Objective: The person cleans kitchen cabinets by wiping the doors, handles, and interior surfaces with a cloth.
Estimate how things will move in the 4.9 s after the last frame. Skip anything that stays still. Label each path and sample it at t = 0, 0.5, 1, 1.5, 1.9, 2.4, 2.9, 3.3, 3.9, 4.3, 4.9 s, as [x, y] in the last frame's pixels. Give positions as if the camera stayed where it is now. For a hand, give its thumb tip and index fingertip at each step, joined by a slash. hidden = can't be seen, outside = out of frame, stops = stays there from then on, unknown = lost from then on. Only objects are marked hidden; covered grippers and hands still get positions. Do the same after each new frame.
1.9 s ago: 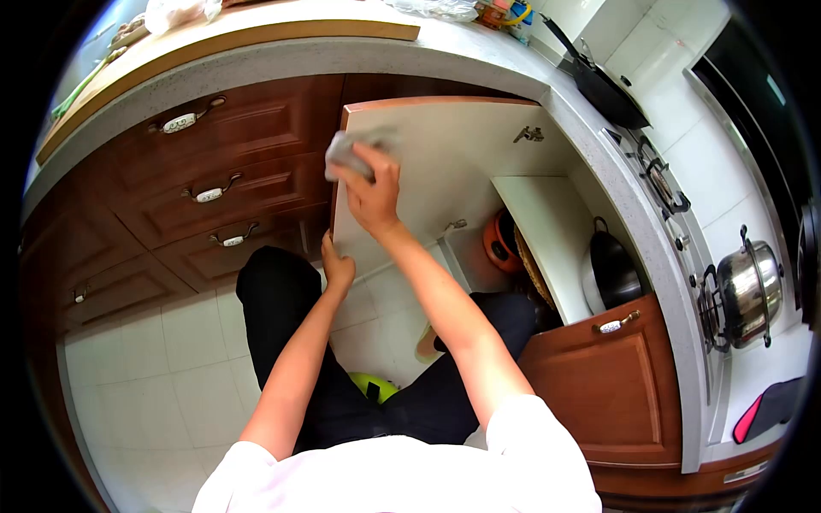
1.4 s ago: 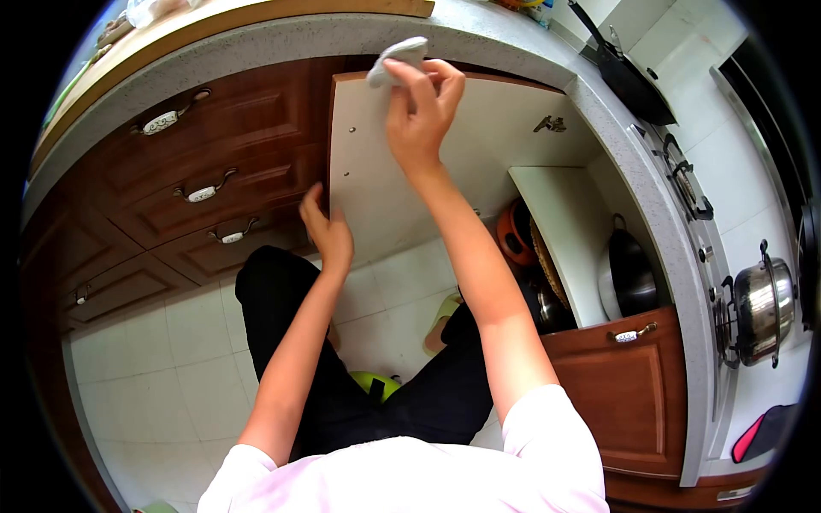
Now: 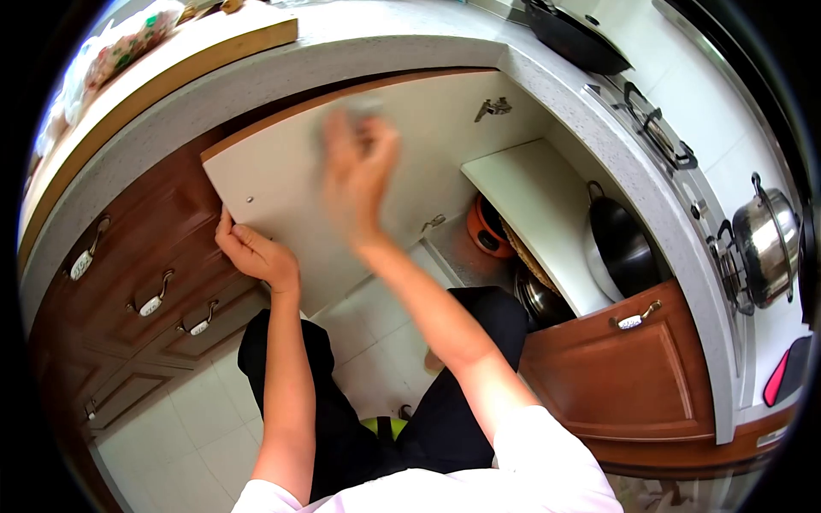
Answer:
grey-green cleaning cloth: [354, 121] [479, 80] [388, 135] [380, 102] [481, 106] [281, 215] [471, 131] [366, 175] [402, 180] [450, 161] [302, 246]
brown cabinet door with white inner face: [359, 183] [360, 170] [358, 180] [359, 181] [354, 180] [353, 186] [346, 179] [337, 195] stops
left hand: [234, 226]/[226, 205] [262, 208]/[217, 206] [260, 213]/[219, 203] [253, 231]/[220, 208] [256, 228]/[222, 207] [234, 245]/[222, 206] [245, 240]/[221, 212] [242, 241]/[225, 207] [263, 237]/[231, 217] [271, 235]/[231, 217] [249, 247]/[231, 217]
right hand: [326, 140]/[353, 104] [466, 94]/[485, 73] [372, 153]/[388, 121] [358, 134]/[363, 97] [468, 108]/[490, 99] [279, 247]/[261, 233] [463, 136]/[481, 127] [346, 195]/[371, 166] [390, 193]/[409, 170] [442, 165]/[452, 157] [295, 267]/[301, 241]

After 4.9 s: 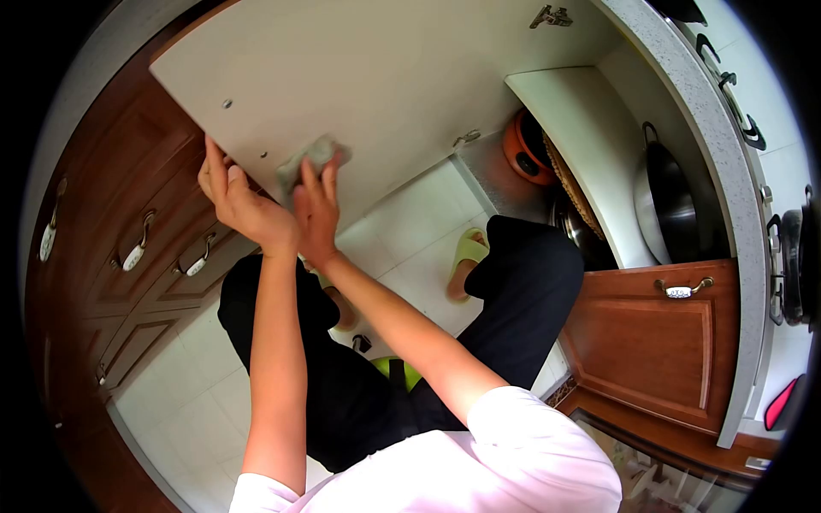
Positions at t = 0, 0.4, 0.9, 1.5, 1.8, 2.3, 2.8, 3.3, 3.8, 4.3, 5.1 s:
grey-green cleaning cloth: [309, 162] [488, 86] [337, 159] [429, 138] [386, 80] [448, 115] [300, 87] outside [267, 142] [505, 47] [447, 115]
brown cabinet door with white inner face: [357, 87] [351, 85] [352, 94] [358, 83] [365, 79] [367, 81] [370, 82] [359, 99] [372, 88] [392, 67] [401, 55]
left hand: [233, 169]/[211, 135] [258, 152]/[214, 128] [245, 166]/[211, 131] [258, 158]/[234, 134] [253, 162]/[233, 135] [237, 163]/[231, 135] [223, 164]/[229, 130] [215, 163]/[230, 130] [231, 175]/[180, 148] [352, 140]/[349, 91] [387, 122]/[397, 91]
right hand: [300, 187]/[308, 155] [484, 90]/[500, 79] [324, 176]/[333, 154] [425, 144]/[437, 131] [382, 97]/[414, 63] [439, 121]/[454, 104] [285, 119]/[270, 105] [442, 4]/outside [278, 161]/[249, 156] [487, 56]/[512, 42] [434, 124]/[454, 106]

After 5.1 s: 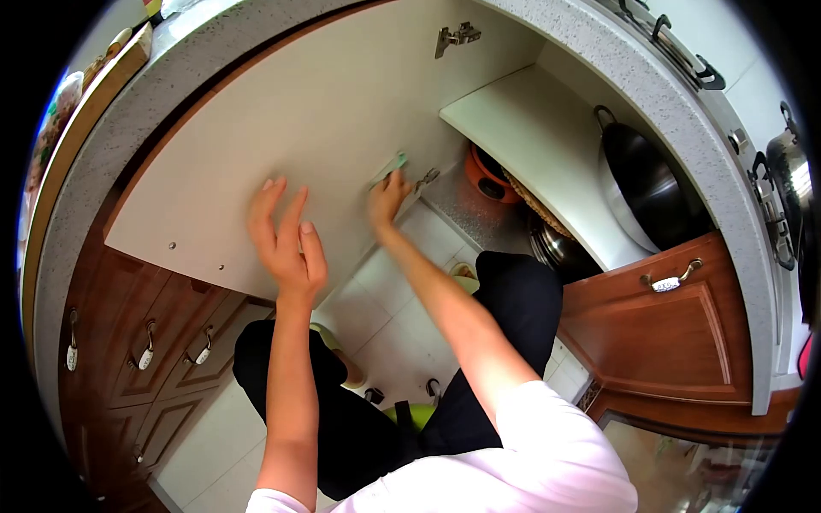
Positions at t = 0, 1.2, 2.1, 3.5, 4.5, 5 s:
grey-green cleaning cloth: [391, 168] [417, 114] [428, 172] [405, 209] [372, 229] [372, 210]
brown cabinet door with white inner face: [295, 154] [305, 148] [328, 150] [329, 159] [323, 171] [319, 174]
left hand: [301, 221]/[302, 189] [331, 228]/[340, 204] [348, 221]/[350, 203] [340, 225]/[342, 210] [335, 228]/[335, 213] [316, 237]/[317, 222]
right hand: [382, 181]/[396, 157] [398, 122]/[420, 108] [425, 171]/[432, 171] [403, 204]/[405, 209] [366, 232]/[378, 230] [364, 214]/[381, 204]

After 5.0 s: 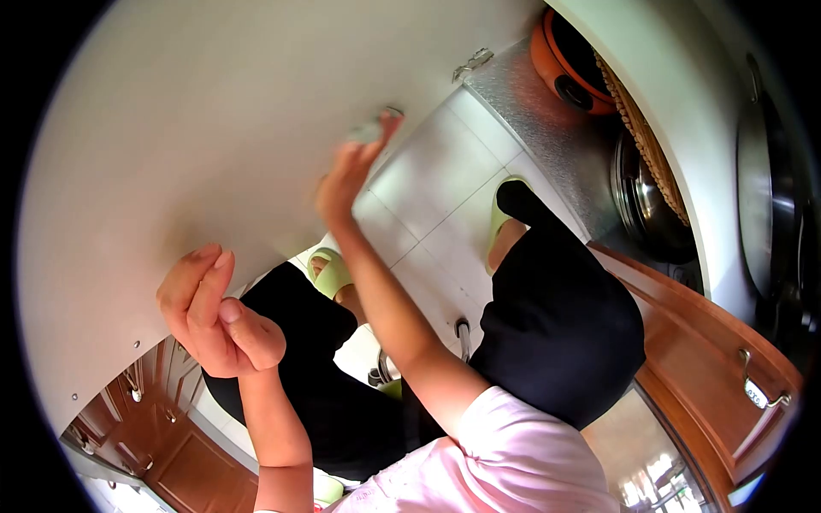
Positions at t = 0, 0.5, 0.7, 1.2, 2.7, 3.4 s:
grey-green cleaning cloth: [372, 128] [276, 193] [146, 212] [353, 187] [167, 329] [686, 322]
brown cabinet door with white inner face: [231, 115] [173, 161] [171, 186] [187, 212] [212, 100] [212, 100]
left hand: [223, 297]/[221, 253] [183, 372]/[174, 323] [185, 409]/[166, 367] [200, 367]/[182, 343] [165, 422]/[148, 408] [224, 456]/[199, 433]
right hand: [355, 141]/[390, 113] [249, 217]/[294, 170] [151, 275]/[141, 206] [359, 189]/[367, 182] [157, 316]/[146, 307] [709, 344]/[707, 285]

